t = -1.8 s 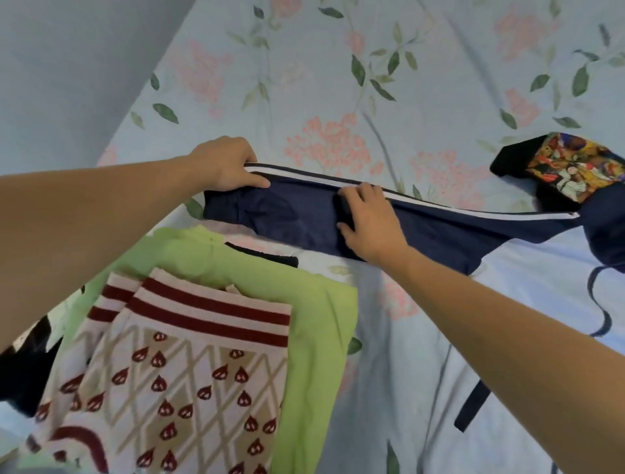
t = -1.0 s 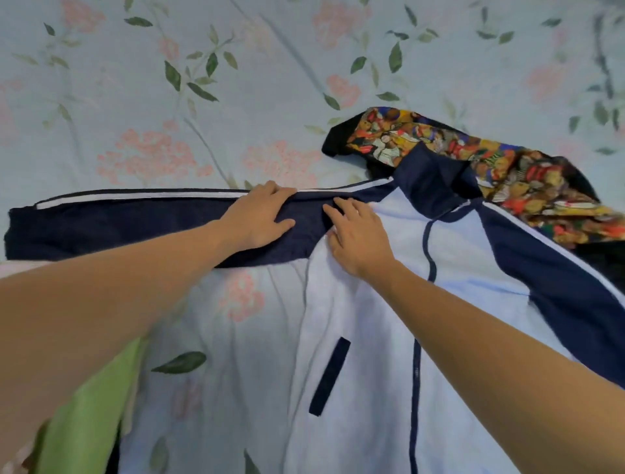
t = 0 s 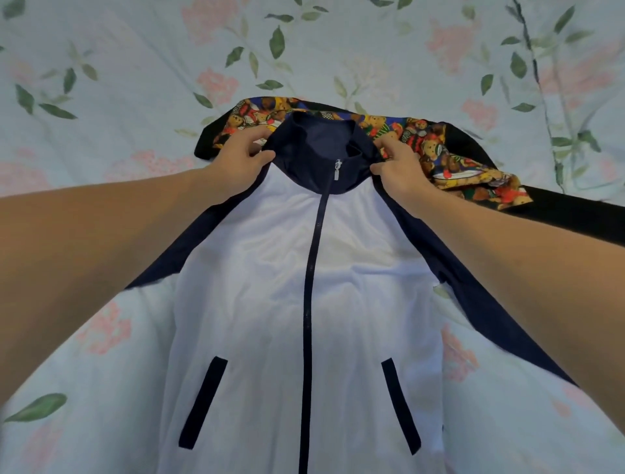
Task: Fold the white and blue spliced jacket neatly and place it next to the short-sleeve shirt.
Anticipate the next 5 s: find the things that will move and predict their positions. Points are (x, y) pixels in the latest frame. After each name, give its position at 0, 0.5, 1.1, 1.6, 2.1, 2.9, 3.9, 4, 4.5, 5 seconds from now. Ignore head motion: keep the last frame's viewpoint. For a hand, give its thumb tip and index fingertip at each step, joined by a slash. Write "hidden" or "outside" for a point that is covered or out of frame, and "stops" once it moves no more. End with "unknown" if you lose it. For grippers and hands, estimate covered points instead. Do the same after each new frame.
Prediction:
white and navy zip jacket: (309, 293) (307, 306) (308, 317) (282, 343) (224, 298) (249, 295) (445, 361) (450, 370) (435, 368) (372, 351)
left hand: (267, 155)/(281, 147) (254, 181)/(259, 173) (273, 228)/(280, 194) (72, 239)/(77, 199) outside (20, 202)/(30, 173) (611, 336)/(583, 318) (619, 345)/(595, 331) (579, 331)/(576, 309) (406, 275)/(403, 275)
right hand: (376, 172)/(369, 163) (365, 185)/(374, 182) (325, 234)/(333, 199) (194, 242)/(194, 197) outside/(3, 253) (77, 219)/(76, 213) outside outside (597, 361)/(595, 328) (572, 344)/(579, 317)

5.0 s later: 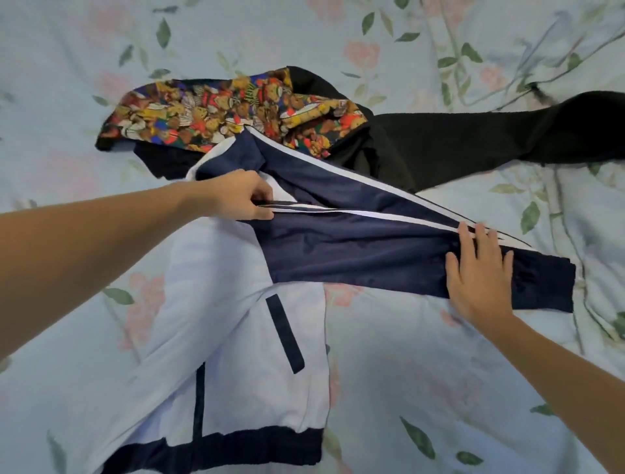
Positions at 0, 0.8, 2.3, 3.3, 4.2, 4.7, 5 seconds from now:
white and navy zip jacket: (249, 288) (267, 266) (254, 278) (258, 301) (267, 303) stops
left hand: (271, 215)/(266, 215) (268, 158)/(266, 159) (234, 245)/(203, 206) (218, 425)/(217, 414) (225, 407)/(226, 395) (225, 427)/(220, 413) (239, 384)/(218, 341)
right hand: (454, 255)/(466, 229) (514, 252)/(521, 250) (306, 244)/(302, 210) (306, 391)/(314, 409) (291, 255)/(310, 265) (279, 288)/(280, 255) (300, 284)/(305, 250)

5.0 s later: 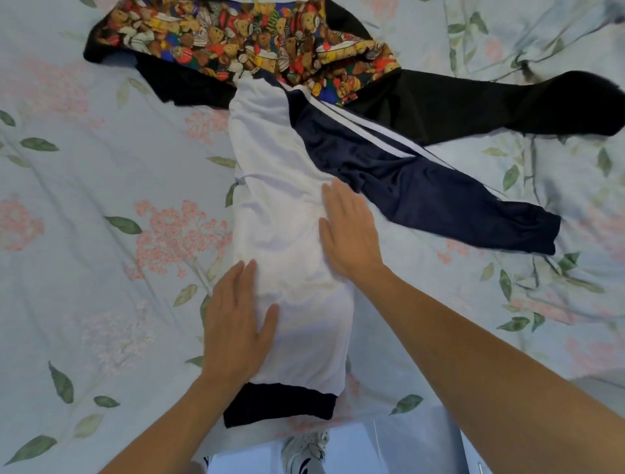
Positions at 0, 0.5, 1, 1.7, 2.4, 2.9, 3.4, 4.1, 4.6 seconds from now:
white and navy zip jacket: (293, 235) (312, 201) (357, 199) (382, 209) (307, 206) (309, 206) (294, 232) (289, 247) (288, 248)
left hand: (273, 302)/(249, 265) (371, 223)/(371, 189) (422, 228)/(431, 185) (517, 208)/(510, 216) (377, 176)/(355, 172) (408, 159)/(391, 164) (257, 143)/(232, 118) (213, 342)/(242, 311) (235, 371)/(248, 345)
right hand: (326, 218)/(330, 188) (417, 208)/(428, 177) (493, 219)/(506, 200) (536, 201)/(514, 180) (424, 170)/(453, 132) (424, 146)/(424, 149) (302, 155)/(307, 116) (356, 356)/(328, 324) (327, 365)/(310, 348)

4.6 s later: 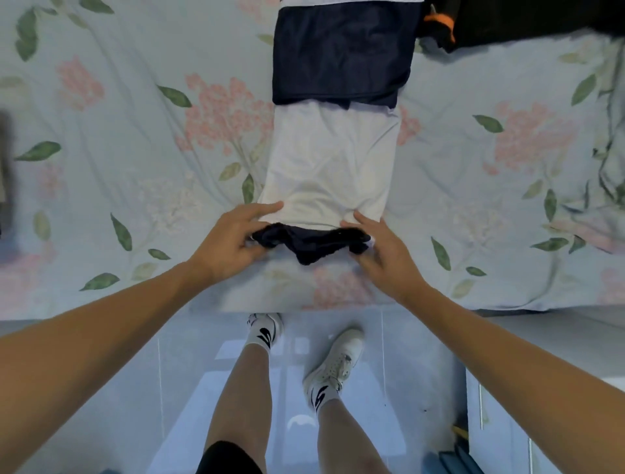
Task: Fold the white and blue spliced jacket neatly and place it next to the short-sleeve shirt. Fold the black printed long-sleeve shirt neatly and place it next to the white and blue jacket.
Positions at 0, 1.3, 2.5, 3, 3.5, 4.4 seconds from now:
white and navy zip jacket: (334, 122) (342, 89) (250, 122) (136, 178) (115, 194) (115, 194)
black bear-print long-sleeve shirt: (483, 20) (483, 20) (483, 20) (483, 20) (483, 20) outside
left hand: (271, 242)/(284, 221) (270, 70)/(273, 58) (175, 45)/(163, 49) (19, 136)/outside (124, 89)/(105, 58) outside
right hand: (357, 248)/(342, 230) (383, 88)/(389, 73) (249, 80)/(268, 78) (104, 135)/(136, 88) (149, 111)/(138, 69) outside

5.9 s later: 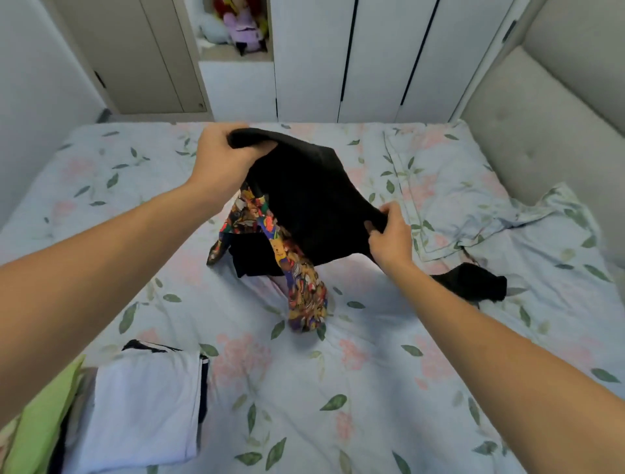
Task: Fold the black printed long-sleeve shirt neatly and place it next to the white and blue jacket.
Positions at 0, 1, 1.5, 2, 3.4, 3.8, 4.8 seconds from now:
black bear-print long-sleeve shirt: (298, 215) (306, 185) (259, 131) (289, 125) (252, 322) (252, 328) (274, 325)
left hand: (271, 145)/(272, 145) outside outside outside (130, 419)/(141, 408) (187, 438)/(158, 429) (207, 372)/(208, 365)
right hand: (370, 225)/(377, 219) outside outside outside (225, 466)/(228, 457) (287, 333)/(285, 324) (352, 276)/(357, 273)

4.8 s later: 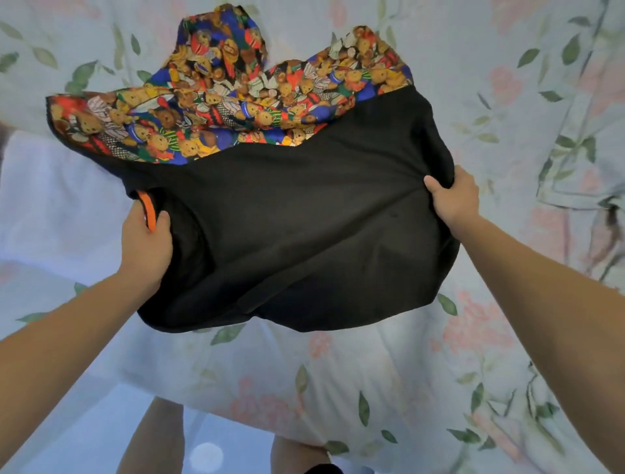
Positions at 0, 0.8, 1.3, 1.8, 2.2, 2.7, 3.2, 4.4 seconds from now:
black bear-print long-sleeve shirt: (283, 191) (308, 234) (274, 220) (279, 223) (289, 217) (296, 209) (314, 200) (340, 210)
left hand: (164, 213)/(168, 203) (358, 97)/(378, 87) (304, 130)/(302, 71) (238, 164)/(206, 144) (239, 116)/(238, 104) (335, 91)/(343, 45) (456, 131)/(451, 132) (452, 103)/(443, 109)
right hand: (428, 175)/(436, 174) (339, 359)/(349, 365) (296, 338)/(323, 353) (361, 151)/(381, 156) (398, 187)/(394, 192) (456, 182)/(485, 160) (458, 173)/(466, 176) (506, 212)/(529, 218)

